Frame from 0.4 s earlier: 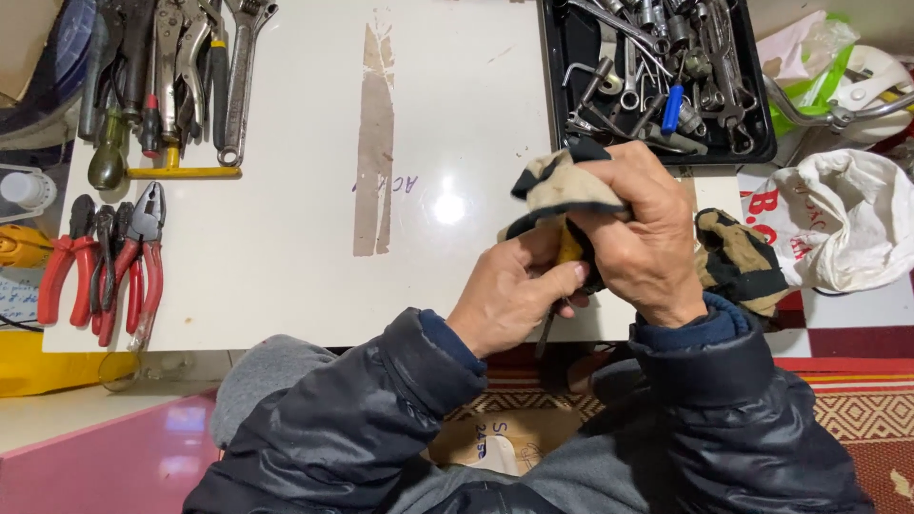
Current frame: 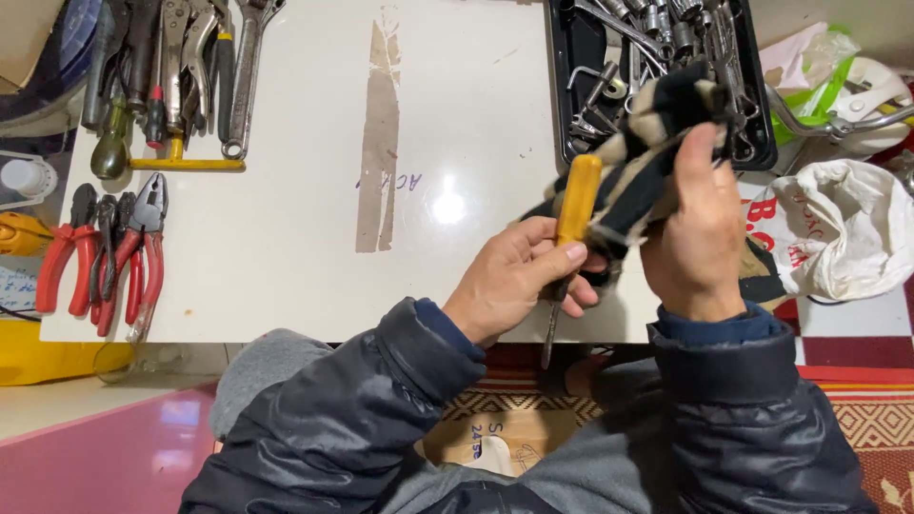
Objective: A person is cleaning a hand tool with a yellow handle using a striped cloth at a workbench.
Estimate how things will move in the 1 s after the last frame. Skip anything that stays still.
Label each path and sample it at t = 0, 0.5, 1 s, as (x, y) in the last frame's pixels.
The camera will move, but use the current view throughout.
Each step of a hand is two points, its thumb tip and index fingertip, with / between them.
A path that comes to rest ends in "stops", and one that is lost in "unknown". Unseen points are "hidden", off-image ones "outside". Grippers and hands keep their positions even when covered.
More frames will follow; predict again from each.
yellow-handled screwdriver: (568, 250) (572, 271) (521, 237)
black and beige striped cloth: (643, 157) (585, 190) (581, 263)
left hand: (583, 251)/(594, 244) (589, 282)/(600, 277) (536, 237)/(545, 217)
right hand: (704, 129)/(638, 125) (601, 163)/(602, 174) (559, 198)/(576, 226)

